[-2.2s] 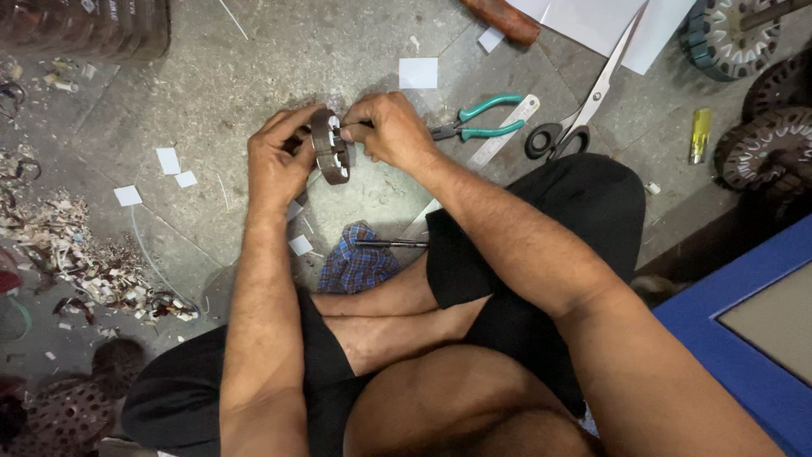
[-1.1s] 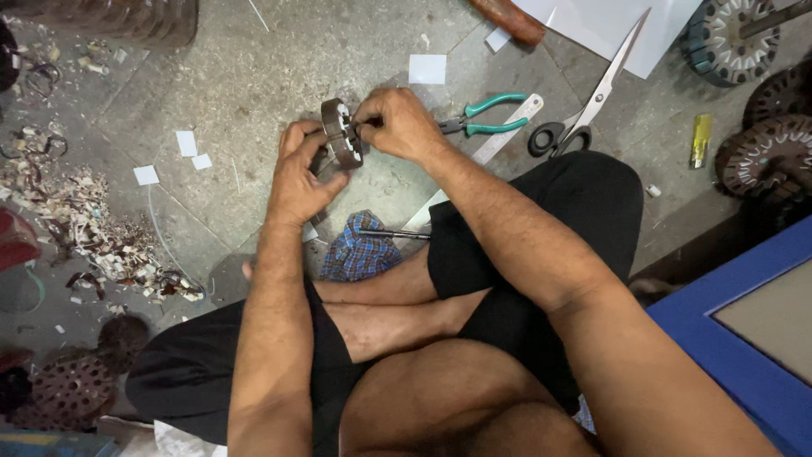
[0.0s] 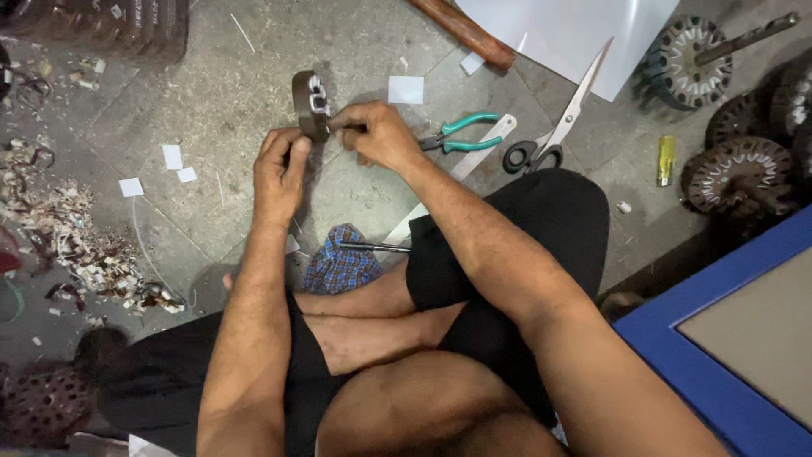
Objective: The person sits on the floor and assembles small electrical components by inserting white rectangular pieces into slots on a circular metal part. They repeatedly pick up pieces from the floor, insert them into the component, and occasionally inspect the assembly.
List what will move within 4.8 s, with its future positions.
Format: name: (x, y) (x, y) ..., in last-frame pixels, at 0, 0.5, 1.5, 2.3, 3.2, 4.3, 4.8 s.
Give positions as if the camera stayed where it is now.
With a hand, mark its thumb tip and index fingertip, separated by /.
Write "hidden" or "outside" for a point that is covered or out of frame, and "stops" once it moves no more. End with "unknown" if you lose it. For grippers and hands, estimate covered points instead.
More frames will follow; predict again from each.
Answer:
round brown slotted metal stator: (311, 107) (316, 136) stops
small white rectangular insulation piece: (275, 206) (275, 206) (275, 206) (282, 206) (348, 206) (351, 254) (340, 335)
left hand: (307, 140)/(307, 134) (334, 179)/(318, 150) (215, 244)/(202, 222) (244, 219)/(236, 207) (335, 187)/(338, 174) (359, 256)/(353, 235) (335, 331)/(339, 313)
right hand: (342, 137)/(332, 126) (346, 144)/(335, 135) (362, 106)/(356, 92) (287, 212)/(274, 183) (345, 231)/(332, 207) (366, 267)/(359, 259) (361, 327)/(349, 318)

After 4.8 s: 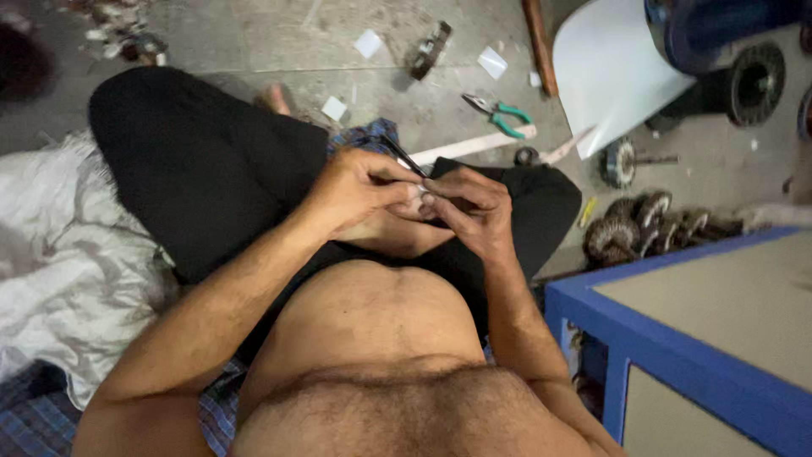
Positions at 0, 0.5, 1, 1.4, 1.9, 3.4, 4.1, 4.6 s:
small white rectangular insulation piece: (420, 194) (434, 203) (449, 206) (464, 200) (479, 193) (507, 195) (511, 196) (515, 206)
left hand: (411, 191)/(418, 182) (427, 198)/(434, 189) (447, 198)/(450, 187) (464, 190)/(464, 179) (473, 187)/(473, 174) (489, 197)/(507, 180) (500, 204)/(509, 188) (502, 205)/(509, 194)
right hand: (431, 201)/(431, 187) (443, 203)/(443, 193) (452, 199)/(456, 192) (465, 194)/(473, 188) (487, 193)/(490, 186) (510, 201)/(520, 184) (508, 197)/(516, 185) (508, 208)/(518, 194)

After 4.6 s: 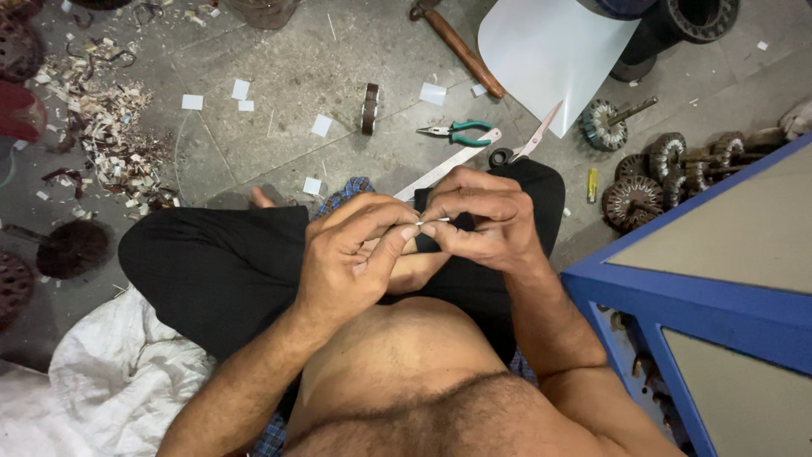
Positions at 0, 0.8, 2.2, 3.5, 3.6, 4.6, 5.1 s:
small white rectangular insulation piece: (424, 223) (412, 216) (414, 213) (397, 147) stops
teal-handled pliers: (457, 132) (457, 132) (457, 132) (431, 137) (429, 140) (423, 154) (424, 151)
left hand: (408, 228)/(409, 217) (403, 218)/(401, 210) (405, 221)/(404, 209) (396, 163)/(397, 159) stops
right hand: (428, 226)/(430, 211) (418, 219)/(419, 210) (425, 214)/(429, 206) (445, 143)/(436, 136) (445, 150)/(437, 138) (422, 166)/(417, 158) (425, 164)/(422, 158)

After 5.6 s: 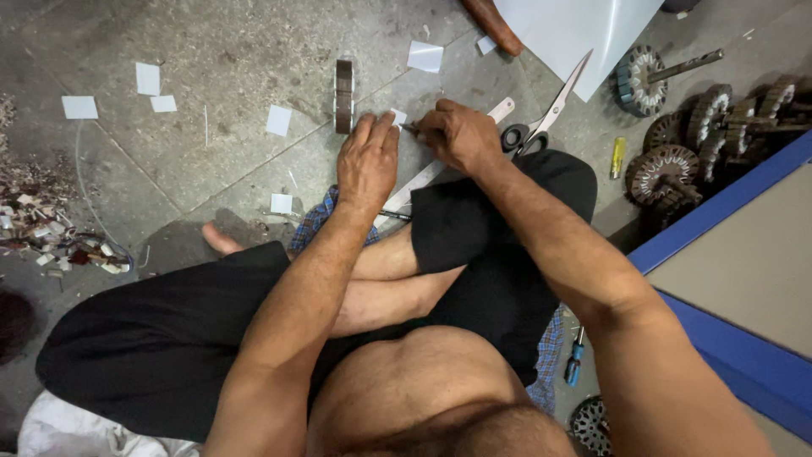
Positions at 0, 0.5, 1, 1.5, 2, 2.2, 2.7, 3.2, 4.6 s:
small white rectangular insulation piece: (398, 118) (399, 119) (399, 116) (397, 134) (397, 177) (397, 199) (397, 265) (394, 318) (403, 356)
teal-handled pliers: (426, 131) (427, 139) (438, 111) (472, 129) stops
left hand: (395, 137)/(391, 125) (390, 140)/(393, 129) (392, 134)/(392, 125) (389, 184)/(399, 166) (376, 241)/(385, 223) (373, 250)/(375, 226) (381, 272)/(382, 254) (386, 319)/(388, 302) (391, 371)/(382, 361)
right hand: (424, 137)/(423, 132) (426, 145)/(418, 136) (430, 117)/(431, 108) (400, 153)/(403, 124) (404, 144)/(404, 134) (406, 148)/(409, 141) (412, 266)/(404, 249) (412, 320)/(407, 310) (415, 337)/(413, 327)

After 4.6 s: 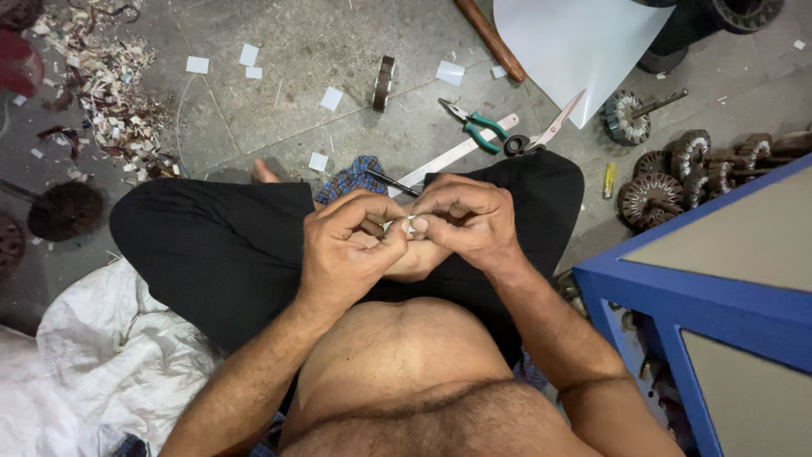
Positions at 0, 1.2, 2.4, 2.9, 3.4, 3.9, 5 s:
small white rectangular insulation piece: (410, 225) (428, 201) (444, 212) (447, 220) (452, 207) (433, 204) (440, 209)
left hand: (401, 224)/(396, 211) (409, 214)/(410, 195) (426, 221)/(429, 203) (428, 227)/(433, 214) (430, 221)/(435, 205) (420, 209)/(418, 196) (432, 217)/(428, 199)
right hand: (420, 222)/(419, 213) (437, 210)/(439, 189) (449, 212)/(448, 203) (442, 227)/(448, 215) (452, 211)/(455, 203) (444, 210)/(449, 196) (450, 213)/(450, 199)

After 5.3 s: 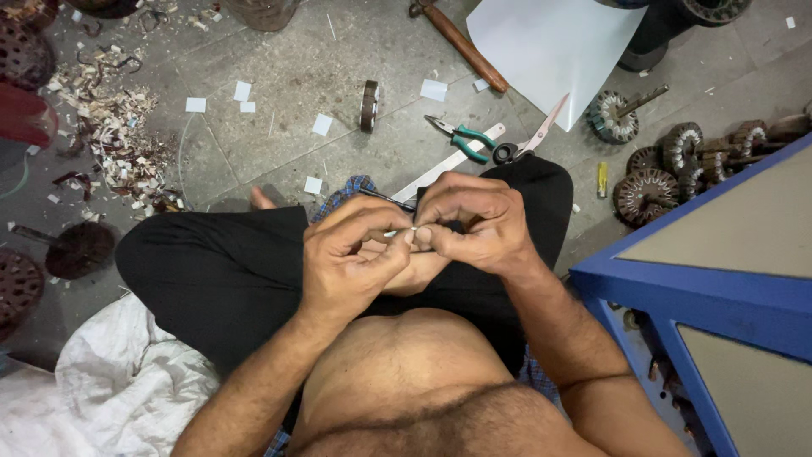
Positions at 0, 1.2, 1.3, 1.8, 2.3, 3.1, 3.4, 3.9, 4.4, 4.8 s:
small white rectangular insulation piece: (410, 231) (401, 226) (403, 224) (411, 219) (420, 236) (395, 150) stops
teal-handled pliers: (461, 136) (461, 136) (461, 136) (461, 136) (461, 136) (438, 145) (429, 154) (424, 160) (426, 150) (429, 148)
left hand: (407, 235)/(404, 218) (406, 228)/(396, 213) (407, 228)/(400, 213) (403, 225)/(402, 214) (404, 237)/(411, 231) (395, 170)/(398, 163) (395, 172)/(401, 162) (398, 171)/(402, 163) (399, 172)/(400, 164) (398, 162)/(399, 157)
right hand: (422, 231)/(420, 219) (417, 227)/(420, 217) (420, 222)/(423, 214) (424, 219)/(420, 209) (435, 231)/(429, 227) (444, 156)/(442, 143) (434, 164)/(422, 148) (423, 164)/(419, 159) (422, 157)/(418, 151) (426, 154)/(423, 146)

